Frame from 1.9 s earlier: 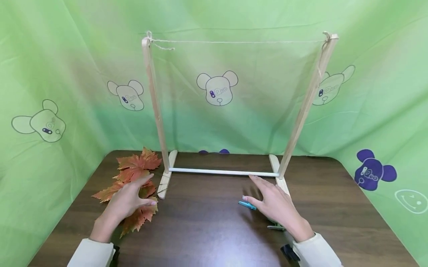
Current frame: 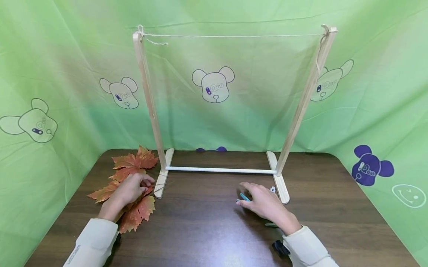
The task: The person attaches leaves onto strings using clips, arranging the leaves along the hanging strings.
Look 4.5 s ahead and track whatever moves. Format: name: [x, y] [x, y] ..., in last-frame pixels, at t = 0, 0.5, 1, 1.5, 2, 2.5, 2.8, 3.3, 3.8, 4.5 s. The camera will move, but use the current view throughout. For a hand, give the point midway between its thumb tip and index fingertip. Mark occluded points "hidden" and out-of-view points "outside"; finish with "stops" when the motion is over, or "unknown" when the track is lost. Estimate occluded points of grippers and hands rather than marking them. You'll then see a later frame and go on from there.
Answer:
orange maple leaf: [116, 185] [117, 186] [126, 199] [126, 200] [126, 201] [128, 200] [130, 201] [145, 198] [158, 189] [169, 169]
blue clothespin: [244, 197] [244, 197] [243, 198] [242, 198] [242, 197] [243, 192] [242, 187] [242, 178] [242, 172] [235, 157]
left hand: [161, 186] [160, 185] [158, 181] [159, 179] [162, 177] [167, 175] [172, 174] [180, 169] [188, 162] [192, 134]
right hand: [249, 193] [249, 194] [251, 199] [253, 201] [253, 199] [251, 193] [250, 188] [250, 176] [249, 172] [243, 157]

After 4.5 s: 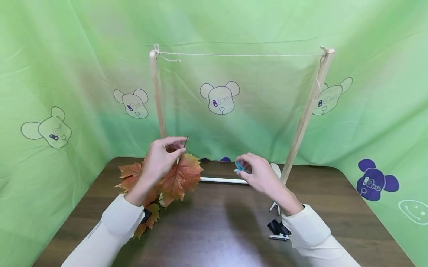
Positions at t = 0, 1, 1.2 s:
orange maple leaf: [177, 175] [182, 154] [182, 148]
blue clothespin: [240, 167] [231, 154] [230, 148]
left hand: [198, 144] [196, 121] [194, 115]
right hand: [248, 168] [241, 153] [239, 148]

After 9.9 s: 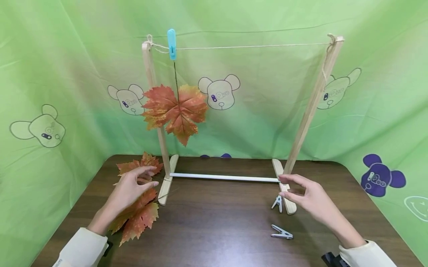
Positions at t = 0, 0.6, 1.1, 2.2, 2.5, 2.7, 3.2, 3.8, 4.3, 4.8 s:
gray clothespin: [282, 233] [282, 233] [282, 233] [280, 232] [280, 232] [279, 232] [278, 230] [277, 227] [276, 217] [272, 208]
left hand: [168, 175] [172, 185] [174, 192] [178, 197] [178, 197] [179, 197] [178, 199] [177, 196] [178, 195] [183, 190]
right hand: [290, 185] [288, 203] [283, 217] [285, 234] [283, 235] [283, 235] [283, 234] [281, 230] [281, 220] [276, 210]

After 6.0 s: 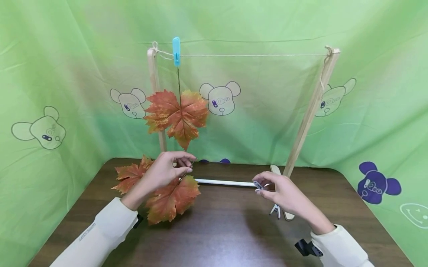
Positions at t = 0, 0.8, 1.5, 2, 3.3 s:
orange maple leaf: [172, 198] [192, 176] [208, 156] [214, 146] [228, 128]
gray clothespin: [259, 186] [255, 164] [251, 140] [249, 125] [242, 85]
left hand: [206, 165] [215, 142] [225, 120] [232, 110] [244, 88]
right hand: [266, 187] [262, 165] [259, 140] [257, 124] [251, 81]

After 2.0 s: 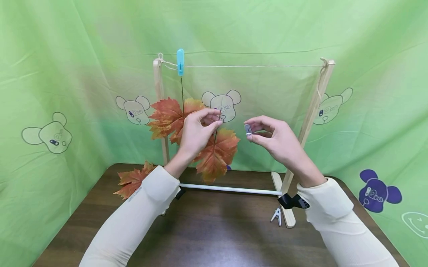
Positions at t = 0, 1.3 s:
orange maple leaf: [215, 152] [228, 134]
gray clothespin: [249, 131] [242, 94]
left hand: [233, 117] [245, 97]
right hand: [256, 131] [251, 90]

